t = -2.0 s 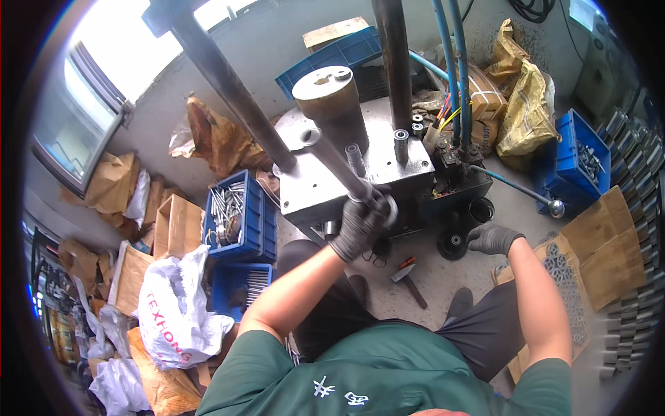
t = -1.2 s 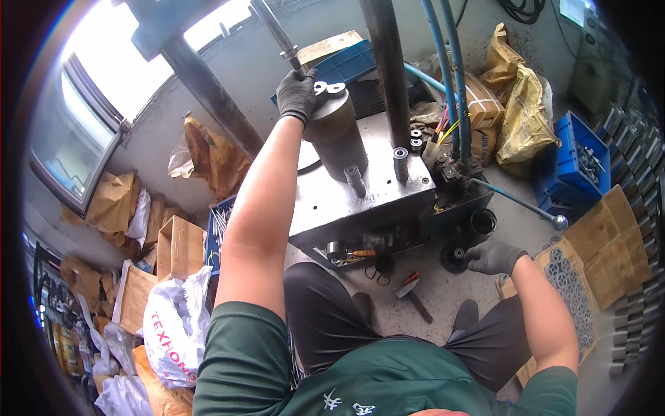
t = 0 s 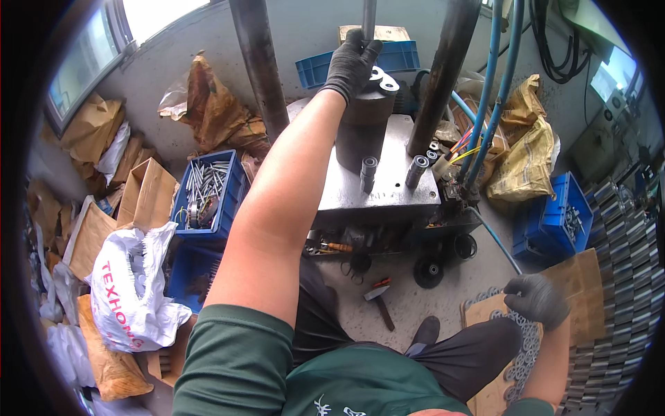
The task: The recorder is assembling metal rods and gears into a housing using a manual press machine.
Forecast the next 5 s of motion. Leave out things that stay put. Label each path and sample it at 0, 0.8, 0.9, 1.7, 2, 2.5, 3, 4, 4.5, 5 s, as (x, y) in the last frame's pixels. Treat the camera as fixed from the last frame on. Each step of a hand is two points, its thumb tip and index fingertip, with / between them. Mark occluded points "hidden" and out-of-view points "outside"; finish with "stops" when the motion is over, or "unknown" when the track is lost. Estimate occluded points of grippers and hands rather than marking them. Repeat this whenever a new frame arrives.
left hand: (380, 43)/(369, 39) (378, 38)/(372, 41) (378, 38)/(372, 41) (377, 40)/(368, 43) (380, 53)/(369, 42) (380, 57)/(371, 47) (378, 56)/(368, 46) (372, 42)/(377, 45) (365, 50)/(376, 48) (363, 52)/(377, 50)
right hand: (510, 299)/(510, 292) (507, 294)/(511, 295) (507, 293)/(511, 295) (508, 293)/(513, 293) (510, 293)/(513, 294) (526, 268)/(520, 257) (525, 262)/(524, 257) (514, 289)/(513, 282) (507, 295)/(510, 292) (520, 280)/(519, 269)

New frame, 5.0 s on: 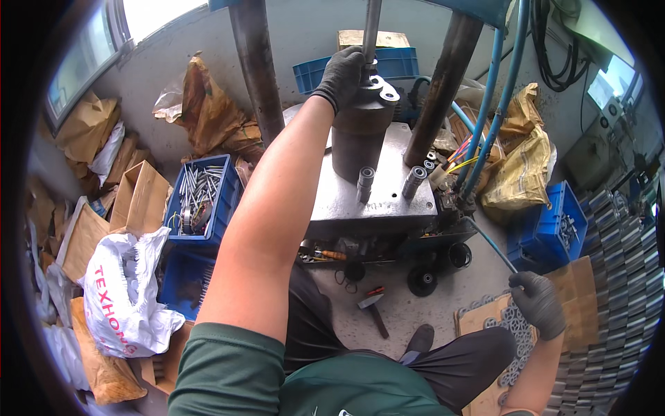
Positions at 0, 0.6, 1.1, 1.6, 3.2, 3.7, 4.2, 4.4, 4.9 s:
blue press lever with ball knob: (495, 248) (494, 250) (493, 245) (520, 226) (503, 205) (525, 230) (527, 218) (524, 224) (523, 254)
left hand: (362, 59)/(376, 57) (361, 60)/(376, 59) (362, 60)/(376, 60) (354, 55)/(361, 59) (589, 249)/(615, 176) unknown
right hand: (515, 291)/(514, 280) (513, 300)/(508, 290) (520, 287)/(518, 275) (559, 229)/(564, 222) (548, 161)/(558, 156) (555, 194)/(553, 186) (563, 186)/(562, 179) (556, 197)/(555, 194) (429, 304)/(429, 291)

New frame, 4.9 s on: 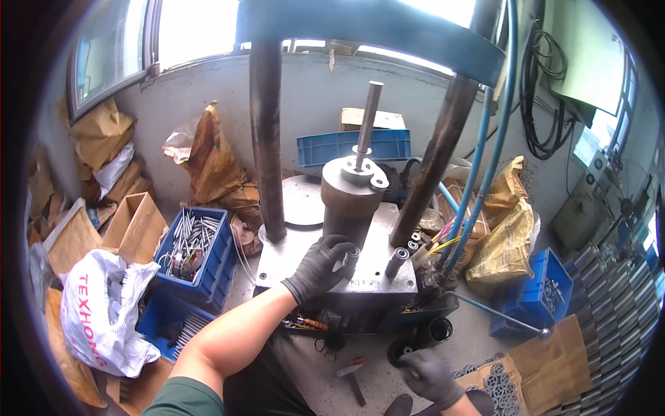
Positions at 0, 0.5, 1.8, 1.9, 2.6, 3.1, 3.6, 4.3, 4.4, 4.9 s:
steel shaft with crank plate: (367, 130) (367, 130) (367, 130) (367, 130) (366, 130) (364, 131) (311, 138) (321, 133) (335, 125) (349, 107)
blue press lever with ball knob: (499, 314) (499, 314) (499, 314) (499, 314) (499, 314) (499, 314) (499, 314) (499, 314) (499, 314) (484, 320)
small metal ring: (405, 354) hidden (394, 326) (401, 323) (390, 231) (370, 175) (371, 173) (370, 179) stops
left hand: (349, 263)/(353, 248) (340, 260)/(349, 252) (374, 293)/(377, 276) (361, 229)/(359, 215) (361, 158)/(360, 149) (365, 158)/(358, 150) (343, 137)/(325, 127) (346, 141)/(342, 141) (364, 139)/(356, 137) (372, 130)/(359, 124)
right hand: (403, 372)/(404, 361) (372, 383)/(371, 373) (388, 335)/(394, 326) (394, 333)/(401, 325) (394, 242)/(398, 233) (371, 183)/(374, 175) (366, 182)/(375, 165) (373, 190)/(378, 171) (397, 219)/(397, 198) (508, 336)/(507, 322)

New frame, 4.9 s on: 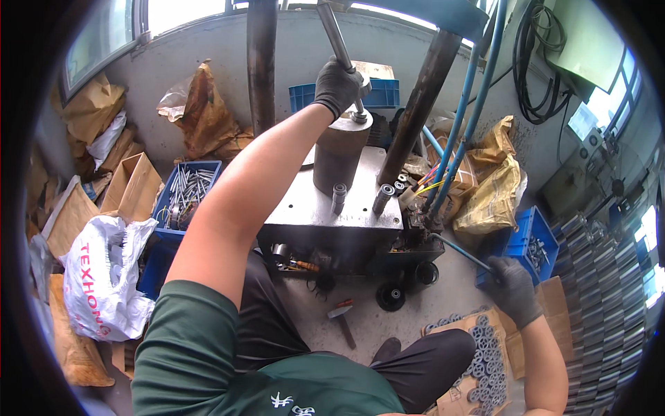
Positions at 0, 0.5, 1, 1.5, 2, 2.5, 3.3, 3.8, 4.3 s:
steel shaft with crank plate: (341, 54) (350, 57) (383, 57) (371, 53) stops
blue press lever with ball knob: (468, 256) (475, 215) (471, 232) (454, 245) (455, 269) (457, 267) (466, 244) (472, 230) (454, 248)
left hand: (362, 75)/(350, 70) (368, 77)/(356, 74) (387, 78)/(375, 68) (377, 72)/(369, 63) (376, 71)/(369, 63) (380, 73)/(371, 63) (381, 79)/(372, 72) (378, 76)/(369, 69) (378, 74)/(369, 67)
right hand: (491, 276)/(490, 262) (504, 173)/(503, 167) (506, 214)/(506, 208) (479, 273)/(472, 259) (466, 320)/(461, 314) (468, 317)/(465, 309) (497, 240)/(499, 228) (511, 198)/(515, 181) (477, 274)/(471, 261)

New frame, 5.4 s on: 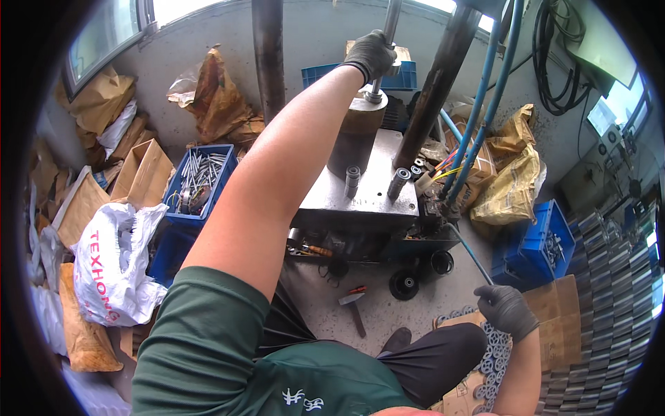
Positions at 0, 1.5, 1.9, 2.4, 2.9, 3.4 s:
steel shaft with crank plate: (388, 36) (388, 42) (352, 28) (362, 42) (387, 213) (384, 217)
blue press lever with ball knob: (474, 258) (481, 246) (487, 201) (488, 209) (488, 237) (493, 254)
small metal ring: (373, 98) (373, 98) (351, 91) (382, 170) (415, 281) (406, 266)
left hand: (395, 54)/(387, 48) (395, 51)/(388, 47) (360, 53)/(355, 48) (366, 61)/(371, 56) (410, 228)/(410, 218) (388, 206)/(398, 214)
right hand: (483, 301)/(480, 293) (510, 259)/(510, 250) (517, 146)/(515, 147) (514, 151)/(520, 158) (522, 227)/(526, 224) (451, 297)/(456, 289)

